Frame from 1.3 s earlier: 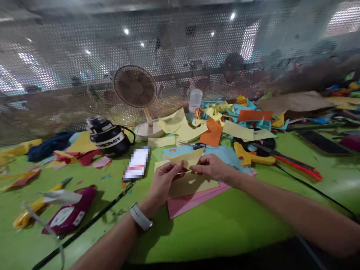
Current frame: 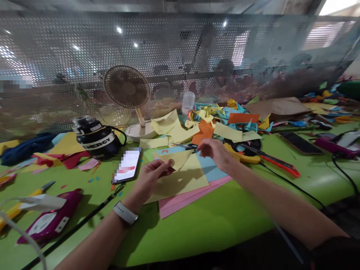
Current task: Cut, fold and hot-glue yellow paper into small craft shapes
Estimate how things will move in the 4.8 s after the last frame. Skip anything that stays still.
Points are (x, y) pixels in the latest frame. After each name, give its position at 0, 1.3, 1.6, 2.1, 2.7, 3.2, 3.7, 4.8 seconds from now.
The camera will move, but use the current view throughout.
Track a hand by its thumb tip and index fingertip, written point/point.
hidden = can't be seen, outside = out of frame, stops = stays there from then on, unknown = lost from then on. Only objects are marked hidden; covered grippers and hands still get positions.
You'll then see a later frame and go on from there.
folded yellow paper piece: (176, 159) (173, 165) (170, 162) (168, 167) (170, 168) (172, 166) (176, 158) (155, 149)
black-handled scissors: (190, 147) (190, 147) (190, 147) (188, 148) (194, 149) (189, 158) (190, 153) (184, 170)
left hand: (173, 162)/(171, 167) (169, 163)/(170, 162) (167, 161)/(166, 157) (168, 162)/(168, 157) (170, 164)/(168, 165) (171, 161)/(172, 163) (181, 170)/(182, 172) (156, 154)/(153, 163)
right hand: (201, 139)/(199, 148) (190, 150)/(193, 156) (195, 151)/(192, 154) (191, 152)/(189, 150) (185, 160)/(187, 140) (186, 167)/(183, 143) (188, 160)/(188, 141) (179, 180)/(183, 182)

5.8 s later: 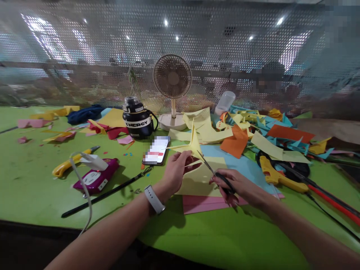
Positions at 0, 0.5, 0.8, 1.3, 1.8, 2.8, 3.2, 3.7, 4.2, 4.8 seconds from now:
folded yellow paper piece: (193, 143) (194, 143) (194, 143) (194, 143) (195, 143) (196, 144) (198, 145) (199, 145) (201, 146) (202, 146)

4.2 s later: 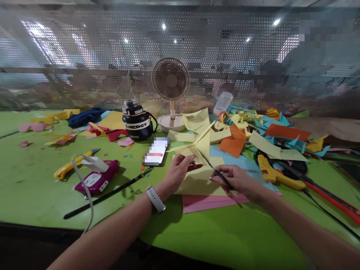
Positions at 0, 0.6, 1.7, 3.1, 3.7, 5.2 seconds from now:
folded yellow paper piece: (199, 146) (200, 145) (202, 147) (203, 147) (193, 148) (203, 178)
black-handled scissors: (215, 170) (215, 170) (215, 170) (216, 170) (227, 164) (221, 155)
left hand: (196, 154)/(189, 163) (197, 155)/(191, 162) (200, 157)/(194, 170) (198, 158)/(196, 169) (190, 153)/(186, 158) (201, 165)/(197, 164)
right hand: (210, 180)/(211, 180) (210, 178)/(212, 180) (210, 179)/(210, 179) (211, 183)/(212, 178) (222, 174)/(223, 175) (215, 184)/(211, 185)

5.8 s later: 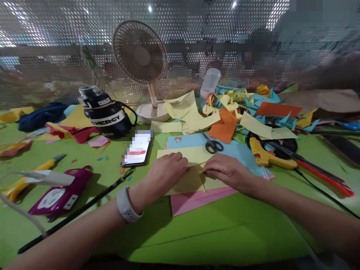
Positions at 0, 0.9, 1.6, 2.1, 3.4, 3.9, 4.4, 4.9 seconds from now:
folded yellow paper piece: (193, 176) (194, 172) (196, 169) (196, 168) (196, 165) stops
left hand: (184, 169)/(182, 170) (186, 165)/(184, 167) (191, 180)/(195, 175) (199, 189)/(200, 174) (202, 191)/(201, 171) (202, 192)/(200, 171) stops
right hand: (205, 173)/(202, 173) (203, 167)/(199, 167) (203, 163)/(199, 161) stops

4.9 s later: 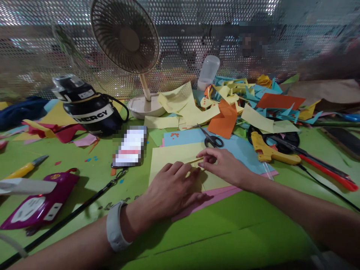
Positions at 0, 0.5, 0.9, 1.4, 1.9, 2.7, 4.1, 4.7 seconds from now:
folded yellow paper piece: (197, 164) (197, 164) (199, 164) (199, 165) (199, 167) (204, 169) (191, 167) (188, 169)
left hand: (205, 196)/(201, 172) (207, 198)/(199, 175) (207, 198)/(202, 177) (206, 197)/(201, 176) (206, 198)/(198, 180) (209, 172)/(192, 186) (181, 164)/(185, 165) (180, 163)/(185, 165)
right hand: (200, 163)/(197, 160) (200, 164)/(197, 159) (200, 165)/(199, 158) (203, 170)/(198, 158) (211, 170)/(198, 160) (213, 173)/(198, 160) (200, 180)/(196, 156) (197, 175)/(185, 175)

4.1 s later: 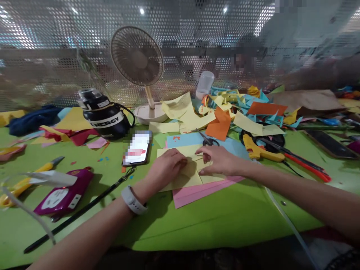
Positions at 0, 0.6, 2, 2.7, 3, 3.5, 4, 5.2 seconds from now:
left hand: (183, 161)/(186, 162) (182, 161)/(186, 163) (186, 166)/(187, 168) (187, 165)/(185, 169) (187, 164)/(184, 171) (189, 166)/(187, 171) (190, 165)/(191, 166) (187, 166)/(182, 171)
right hand: (199, 175)/(195, 155) (197, 170)/(186, 170) (190, 165)/(199, 168) (192, 163)/(197, 167) (194, 161)/(196, 164) (196, 158)/(194, 158) (196, 155)/(194, 158) (199, 158)/(194, 156)

